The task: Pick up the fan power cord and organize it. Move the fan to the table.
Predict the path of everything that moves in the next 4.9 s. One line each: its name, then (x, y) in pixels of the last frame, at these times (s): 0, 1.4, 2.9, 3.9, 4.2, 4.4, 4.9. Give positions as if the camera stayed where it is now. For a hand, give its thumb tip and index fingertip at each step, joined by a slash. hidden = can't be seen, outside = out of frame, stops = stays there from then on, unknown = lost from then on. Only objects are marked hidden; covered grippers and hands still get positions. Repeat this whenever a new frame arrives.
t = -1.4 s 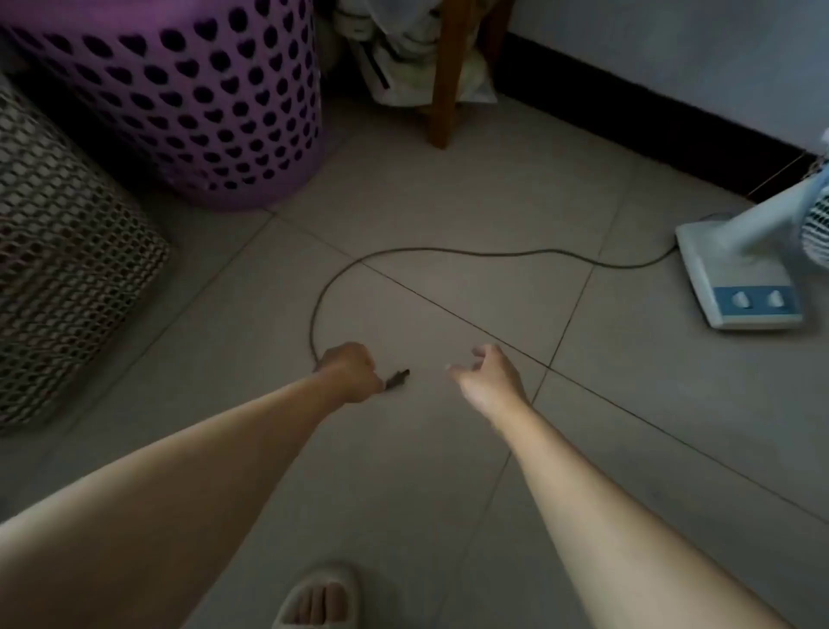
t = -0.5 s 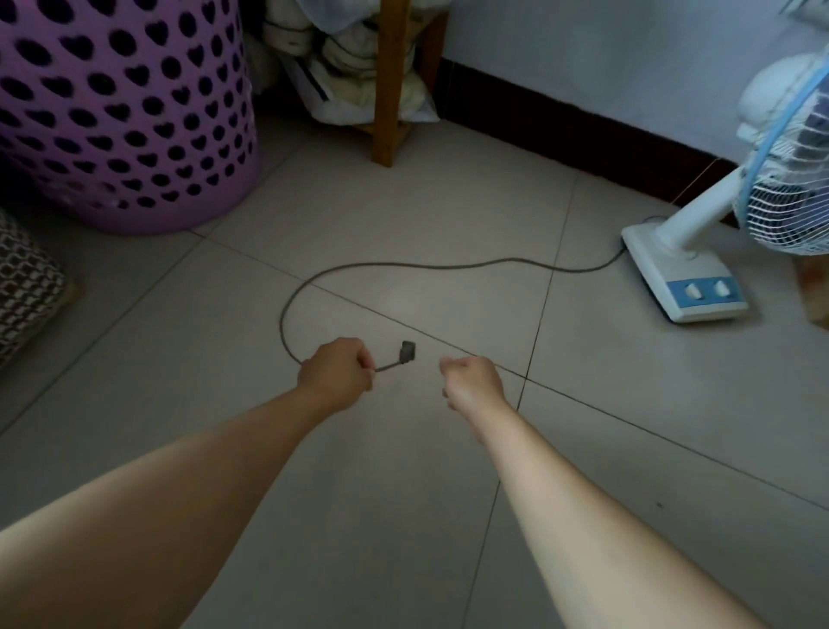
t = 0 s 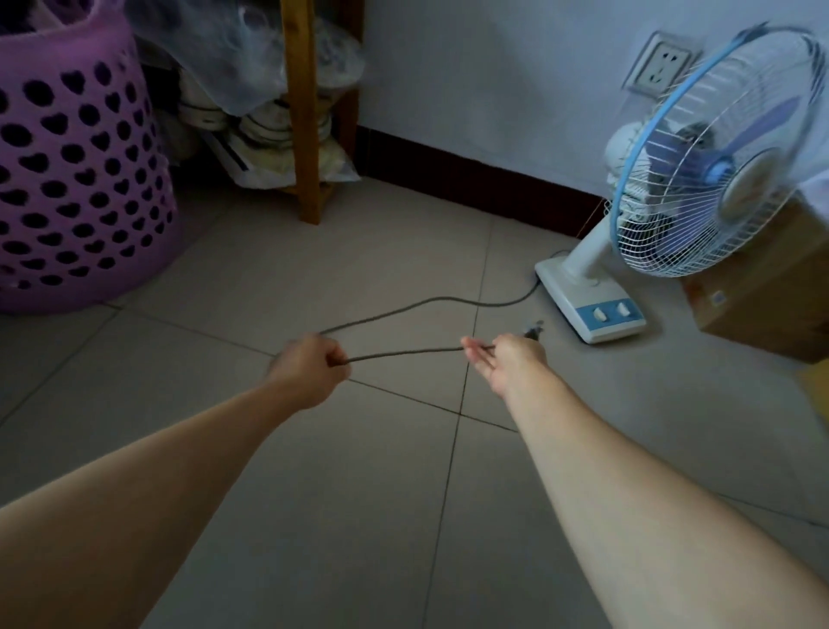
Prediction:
white and blue table fan: (654, 201) (654, 201) (654, 201) (608, 217) stops
gray fan power cord with plug: (356, 323) (616, 280) (564, 306) (510, 300) (502, 297) stops
left hand: (347, 367)/(347, 370) (614, 214)/(623, 198) (567, 271)/(577, 271) (564, 299)/(544, 306) (569, 295)/(534, 304) (565, 296)/(530, 302) (561, 297)/(530, 303)
right hand: (498, 346)/(489, 337) (623, 277)/(617, 284) (607, 311)/(605, 295) (590, 306)/(616, 320) (593, 290)/(609, 314) (592, 291)/(605, 318) (599, 297)/(606, 323)

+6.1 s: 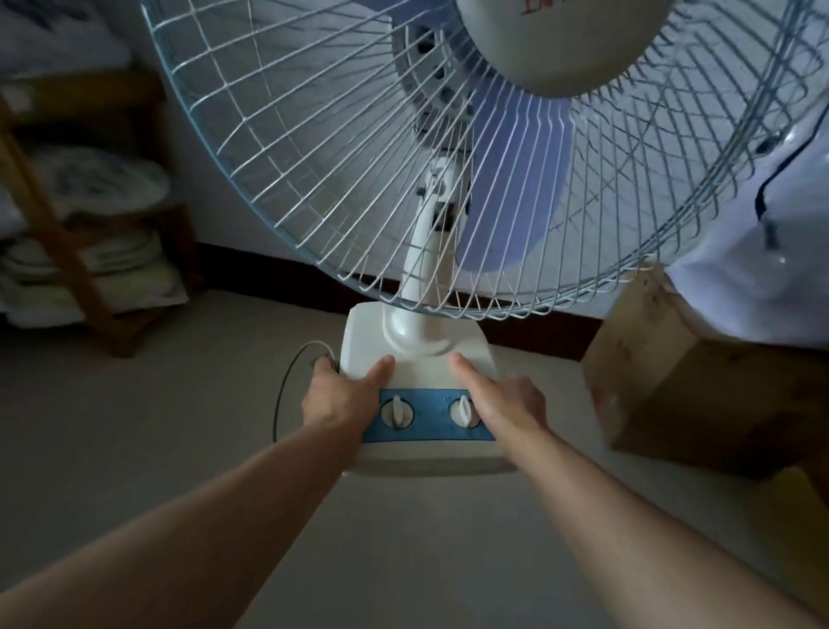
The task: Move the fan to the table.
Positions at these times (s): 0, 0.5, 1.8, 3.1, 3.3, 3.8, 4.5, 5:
white and blue table fan: (447, 175) outside hidden hidden hidden hidden hidden hidden
gray fan power cord with plug: (295, 361) outside hidden hidden hidden hidden hidden hidden
left hand: (387, 352)/(347, 368) outside/(204, 17) unknown
right hand: (451, 351)/(479, 396) outside/(492, 82) unknown

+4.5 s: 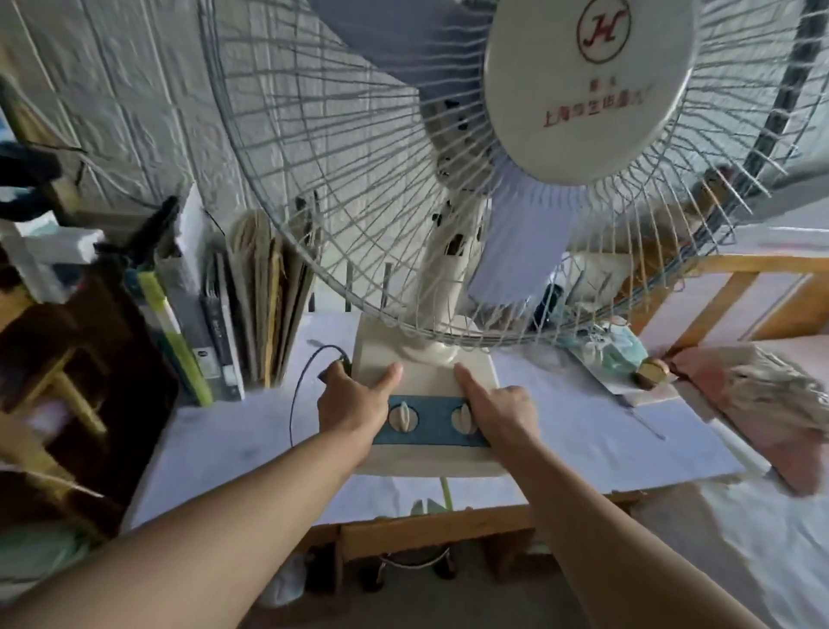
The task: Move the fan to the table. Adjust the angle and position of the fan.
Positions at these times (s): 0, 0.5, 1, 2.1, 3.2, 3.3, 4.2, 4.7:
white and blue table fan: (469, 201) (483, 279) (516, 305) (513, 312) (530, 303) stops
gray fan power cord with plug: (307, 366) (352, 408) (386, 424) (389, 427) (395, 412) (389, 406) (354, 389) (428, 348)
left hand: (394, 357)/(338, 358) (429, 387)/(380, 390) (461, 399)/(419, 404) (467, 412)/(425, 427) (452, 422)/(425, 421) (426, 415)/(411, 413) (350, 402)/(353, 396) (399, 406)/(405, 380)
right hand: (456, 365)/(486, 404) (475, 389)/(493, 423) (502, 397)/(519, 433) (513, 406)/(540, 419) (503, 426)/(540, 408) (492, 435)/(532, 416) (394, 429)/(437, 395) (427, 430)/(476, 410)

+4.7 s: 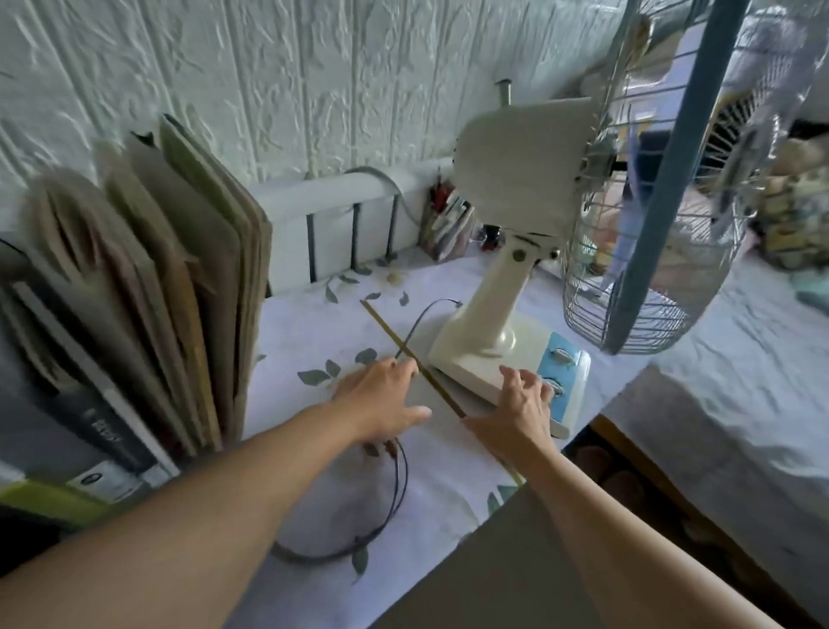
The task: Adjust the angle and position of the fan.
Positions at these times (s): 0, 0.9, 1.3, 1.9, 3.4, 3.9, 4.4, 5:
white and blue table fan: (570, 227) (577, 205) (590, 210) (594, 207) (630, 200) (627, 197) (619, 202) (615, 214)
left hand: (432, 404)/(416, 366) (531, 298)/(507, 262) (557, 295)/(520, 264) (558, 312)/(546, 290) (563, 303)/(538, 274) (557, 245)/(550, 229) (559, 247)/(560, 240) (578, 247)/(568, 257)
right hand: (466, 413)/(505, 366) (530, 384)/(519, 343) (560, 352)/(546, 323) (550, 371)/(551, 327) (602, 320)/(638, 258) (613, 196)/(729, 172) (621, 180)/(705, 168) (622, 180)/(711, 158)

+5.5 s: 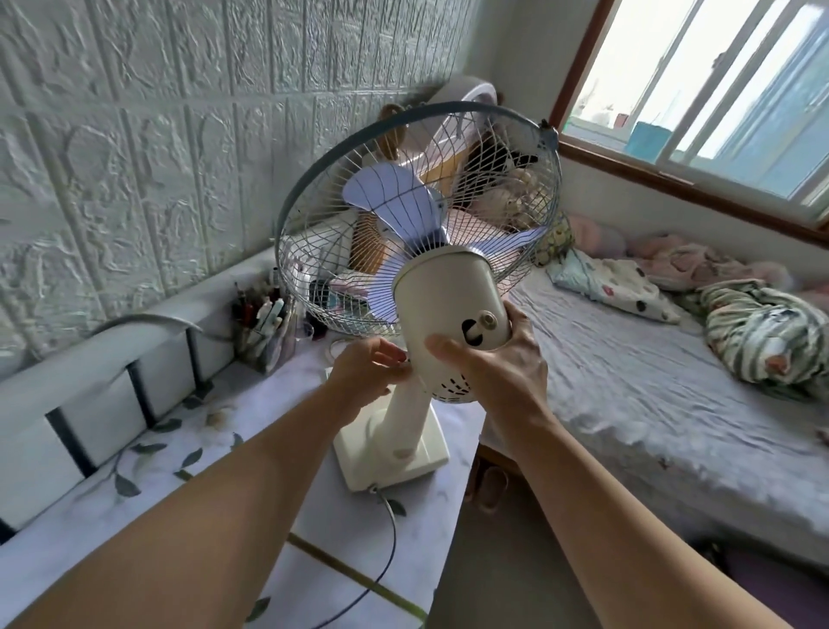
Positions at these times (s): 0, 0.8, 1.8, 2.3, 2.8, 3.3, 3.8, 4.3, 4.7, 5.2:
white and blue table fan: (434, 324) (442, 323) (433, 307) (426, 304) (420, 307) stops
left hand: (413, 371)/(404, 361) (399, 350)/(403, 373) (404, 365)/(405, 361) stops
right hand: (432, 338)/(489, 297) (432, 333)/(485, 296) (426, 306)/(468, 295) (416, 290)/(462, 291) (404, 278)/(450, 290) stops

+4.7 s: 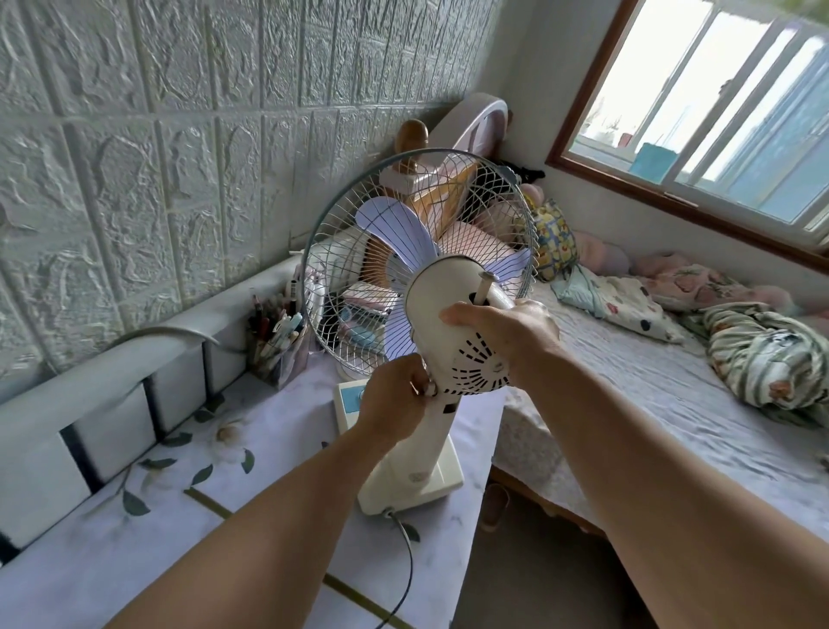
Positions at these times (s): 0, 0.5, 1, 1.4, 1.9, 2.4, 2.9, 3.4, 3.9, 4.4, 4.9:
white and blue table fan: (440, 327) (440, 326) (440, 326) (438, 326) (437, 325) (439, 325) (445, 328) (460, 337) (438, 332) (414, 326) (404, 328)
left hand: (423, 391)/(421, 390) (425, 394)/(421, 390) (437, 375)/(441, 407) (427, 401)/(421, 402) (418, 403)/(422, 399) (404, 391)/(407, 385) (415, 406)/(397, 371) (436, 431)/(410, 401) (464, 421)/(416, 400) (442, 415)/(409, 399) (397, 445)/(377, 414)
right hand: (438, 308)/(481, 315) (438, 306)/(482, 315) (439, 308)/(480, 314) (438, 309)/(478, 317) (438, 307)/(481, 316) (436, 295)/(493, 309) (459, 329)/(509, 303) (506, 423)/(526, 351) (466, 475)/(452, 406) (441, 498)/(432, 423) (382, 509)/(417, 475)

